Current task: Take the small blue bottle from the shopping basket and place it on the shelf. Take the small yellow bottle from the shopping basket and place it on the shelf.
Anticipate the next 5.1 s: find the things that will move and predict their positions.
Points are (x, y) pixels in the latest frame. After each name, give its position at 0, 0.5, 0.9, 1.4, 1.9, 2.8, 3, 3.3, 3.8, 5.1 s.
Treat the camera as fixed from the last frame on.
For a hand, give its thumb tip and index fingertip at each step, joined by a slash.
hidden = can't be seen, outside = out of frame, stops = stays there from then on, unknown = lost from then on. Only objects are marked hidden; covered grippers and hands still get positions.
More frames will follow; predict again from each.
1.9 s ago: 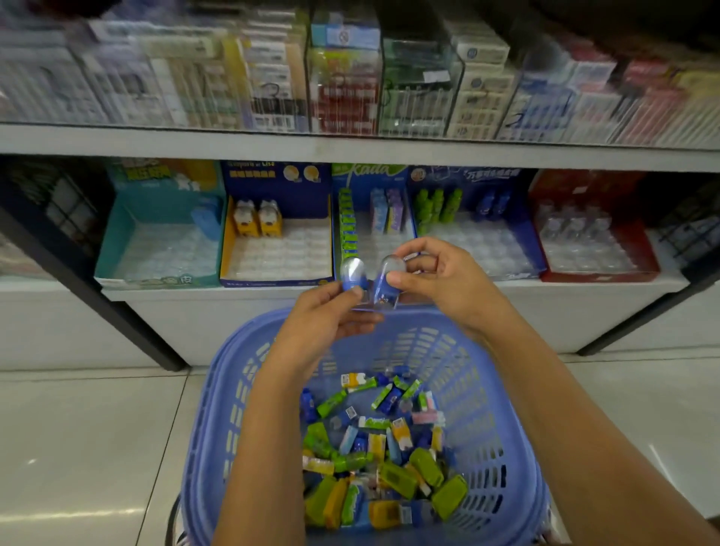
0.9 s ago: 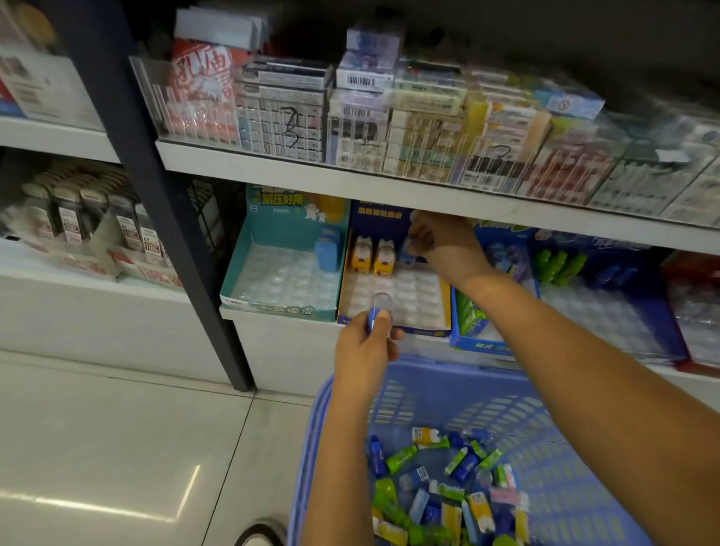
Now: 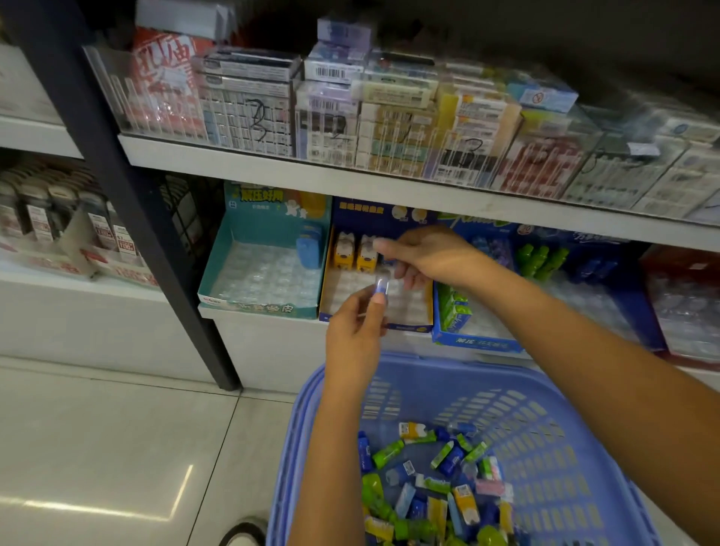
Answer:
small blue bottle with clear cap: (381, 289) (414, 251) (412, 253) (412, 252) (412, 252) (412, 252) (412, 252) hidden hidden hidden
small blue bottle with clear cap: hidden hidden hidden hidden hidden (400, 445) (423, 405) (414, 269) (392, 259) (390, 258)
small blue bottle with clear cap: (399, 473) (399, 473) (399, 473) (405, 471) (411, 469) (368, 426) (370, 407) (381, 350) (369, 336) (414, 260)
left hand: (377, 292)/(386, 291) (418, 331)/(400, 293) (418, 328)/(403, 292) (407, 458)/(403, 475) (424, 475)/(410, 492) (370, 395)/(382, 425) (382, 372)/(389, 397) (375, 308)/(399, 336) (369, 310)/(384, 310) (419, 331)/(404, 299)
right hand: (370, 249)/(385, 265) (424, 243)/(423, 242) (421, 231)/(425, 235) (469, 462)/(476, 464) (446, 455)/(456, 455) (393, 456)/(390, 439) (420, 395)/(415, 380) (429, 263)/(416, 250) (397, 255)/(393, 240) (417, 260)/(414, 246)

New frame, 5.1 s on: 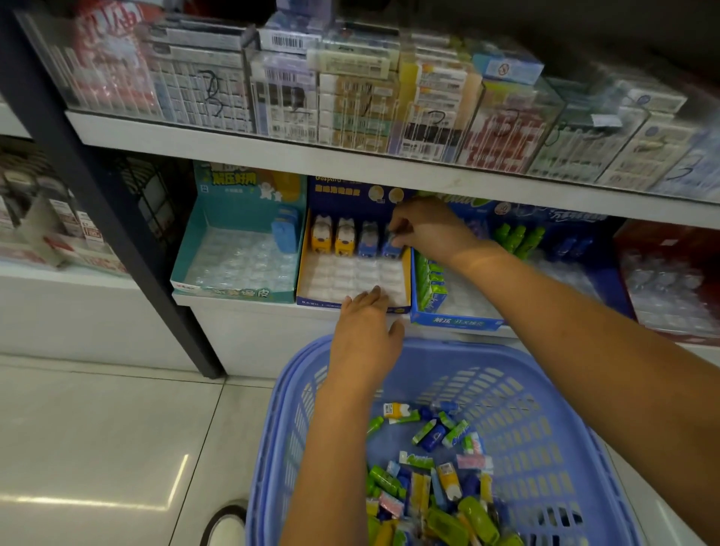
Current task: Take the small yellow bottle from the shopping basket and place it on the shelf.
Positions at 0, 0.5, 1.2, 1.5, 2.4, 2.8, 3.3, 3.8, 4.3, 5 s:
small yellow bottle with white top: (449, 481) (449, 481) (440, 462) (424, 450) (362, 340) (295, 303) (304, 292) (334, 257) (344, 246) (345, 249)
small yellow bottle with white top: hidden hidden hidden hidden (428, 380) (345, 247) (320, 246) stops
left hand: (397, 312)/(383, 281) (395, 308)/(402, 319) (407, 477)/(402, 482) (433, 455)/(426, 461) (357, 327)/(378, 334) (304, 305)/(297, 285) (306, 295)/(299, 277) (327, 275)/(316, 259) (359, 313)/(352, 285) (388, 460)/(385, 468)
right hand: (396, 242)/(393, 228) (396, 274)/(404, 272) (445, 470)/(452, 474) (460, 477)/(446, 462) (435, 380)/(417, 382) (350, 246)/(351, 230) (321, 240)/(321, 232) (336, 253)/(339, 237) (344, 242)/(340, 231) (422, 423)/(411, 396)

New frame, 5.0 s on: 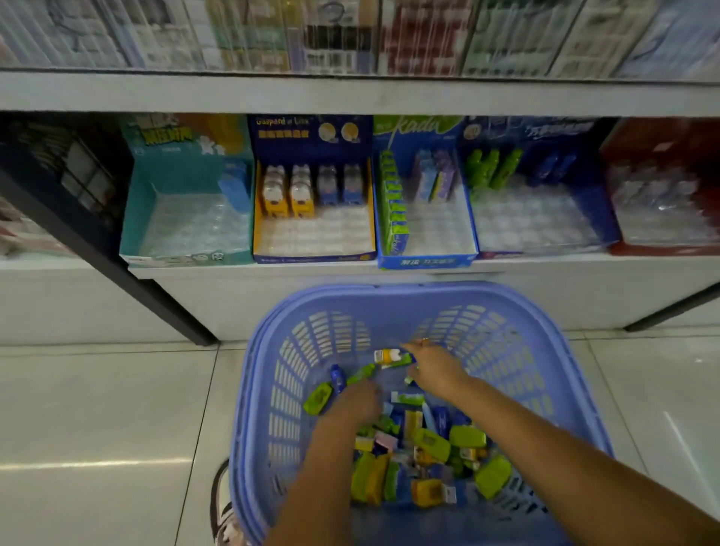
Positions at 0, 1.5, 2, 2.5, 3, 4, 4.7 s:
small yellow bottle with white top: (388, 356) (350, 324) (262, 264) (243, 261) (267, 241) (299, 208) (299, 211)
small yellow bottle with white top: hidden (413, 438) (347, 268) (273, 209) stops
left hand: (378, 402)/(376, 410) (365, 325)/(358, 344) (265, 253)/(276, 273) (236, 259)/(246, 260) (260, 241)/(259, 231) (309, 256)/(311, 239) (378, 424)/(380, 416)
right hand: (409, 366)/(399, 341) (415, 443)/(411, 432) (341, 262)/(349, 253) (272, 205)/(274, 192) (267, 216)/(265, 214) (308, 202)/(307, 191) (414, 431)/(397, 400)

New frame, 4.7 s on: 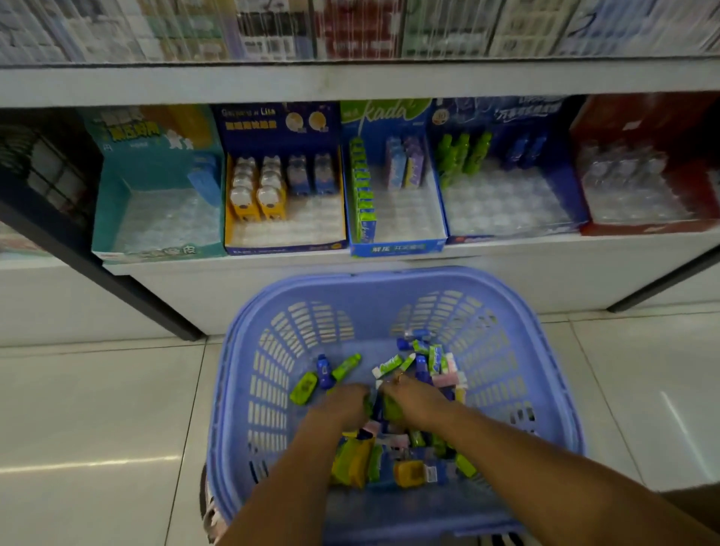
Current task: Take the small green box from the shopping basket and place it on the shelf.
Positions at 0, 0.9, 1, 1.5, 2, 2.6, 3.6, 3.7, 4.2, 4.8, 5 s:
small lime-green box: hidden (381, 366) (378, 358) (283, 312) (145, 264) (141, 241) (95, 228) (97, 191) (124, 190) stops
small lime-green box: hidden (437, 426) (433, 432) (430, 434) (232, 275) (124, 177) (126, 171) stops
left hand: (362, 410)/(365, 403) (387, 365)/(379, 370) (384, 356)/(375, 363) (301, 309)/(292, 306) (155, 258)/(166, 255) (153, 237)/(156, 242) (106, 229)/(110, 225) (121, 232)/(105, 222) (187, 248)/(174, 226) (156, 230)/(171, 234) (270, 249)/(273, 281)
right hand: (398, 416)/(382, 387) (435, 434)/(438, 413) (440, 437)/(437, 415) (438, 448)/(435, 421) (251, 271)/(234, 249) (141, 173)/(127, 155) (108, 220)/(91, 198) (116, 187)/(101, 164) (124, 183)/(115, 166) (149, 189)/(157, 186) (299, 280)/(310, 286)

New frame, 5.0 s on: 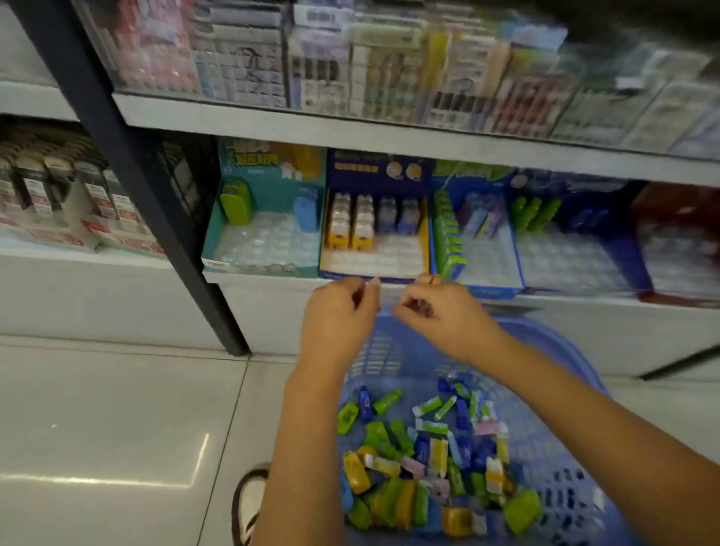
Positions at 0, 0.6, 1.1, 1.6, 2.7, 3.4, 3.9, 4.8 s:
small lime-green box: (522, 510) (522, 510) (443, 403) (388, 360) (239, 279) (218, 295) (228, 267) (232, 221)
small lime-green box: hidden hidden hidden hidden (285, 224) (230, 216) (230, 210) (230, 210)
left hand: (372, 277)/(366, 307) (437, 493)/(422, 485) (451, 421)/(441, 413) (388, 369)/(382, 361) (241, 276)/(241, 278) (219, 290)/(219, 285) (228, 267)/(221, 252) (256, 276)/(238, 248)
right hand: (392, 309)/(400, 315) (533, 516)/(519, 503) (439, 407)/(438, 402) (405, 423)/(389, 419) (292, 227)/(292, 202) (238, 217)/(226, 199) (214, 224)/(204, 198) (235, 221)/(226, 205)

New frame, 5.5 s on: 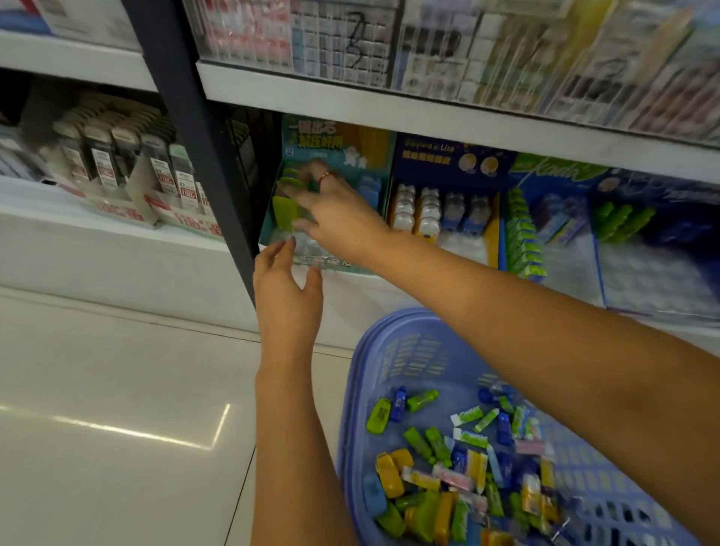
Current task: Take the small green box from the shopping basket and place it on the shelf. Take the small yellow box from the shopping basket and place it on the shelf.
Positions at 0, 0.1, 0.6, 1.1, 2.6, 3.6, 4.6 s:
small yellow box: (389, 475) (389, 475) (389, 475) hidden (279, 279) (306, 287) (343, 192)
small yellow box: (402, 459) (402, 459) (402, 459) hidden (352, 183) (344, 191) hidden
left hand: (313, 262)/(291, 235) (317, 258)/(305, 238) (414, 427)/(401, 414) (401, 463)/(387, 464) (300, 258)/(314, 258) (282, 255)/(322, 264) (380, 258)/(365, 235)
right hand: (291, 214)/(281, 184) (323, 233)/(310, 203) (418, 441)/(410, 439) (406, 455)/(403, 442) (358, 183)/(356, 160) (344, 173)/(348, 157) (342, 188)/(341, 171)

